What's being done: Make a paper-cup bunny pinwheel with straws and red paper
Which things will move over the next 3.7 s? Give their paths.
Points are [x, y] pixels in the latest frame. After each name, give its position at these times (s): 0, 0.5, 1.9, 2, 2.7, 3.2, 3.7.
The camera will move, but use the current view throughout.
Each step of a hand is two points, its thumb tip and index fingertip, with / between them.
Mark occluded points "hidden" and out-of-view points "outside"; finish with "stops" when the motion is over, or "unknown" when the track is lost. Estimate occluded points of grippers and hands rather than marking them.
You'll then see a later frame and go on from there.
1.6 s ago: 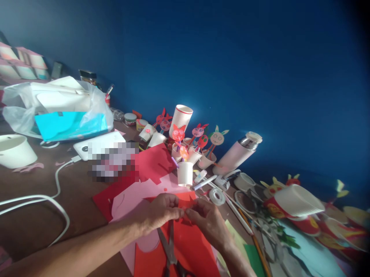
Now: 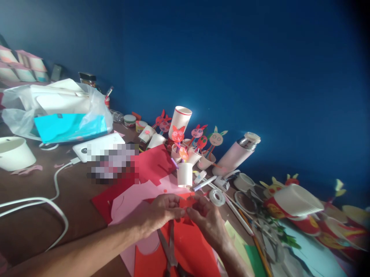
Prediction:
small red paper cutout: [185, 203] [186, 203] [192, 213] [191, 214] [193, 221] [193, 220] [195, 218]
left hand: [191, 212]/[191, 210] [188, 209]/[185, 198] [183, 211]/[186, 205] [182, 212]/[186, 207] [187, 223]/[190, 226] [190, 224]/[190, 227] [187, 224]/[195, 230]
right hand: [187, 207]/[187, 204] [188, 208]/[188, 199] [198, 224]/[199, 210] [196, 225]/[197, 211] [195, 226]/[196, 208] [197, 223]/[199, 212] [199, 224]/[200, 213]

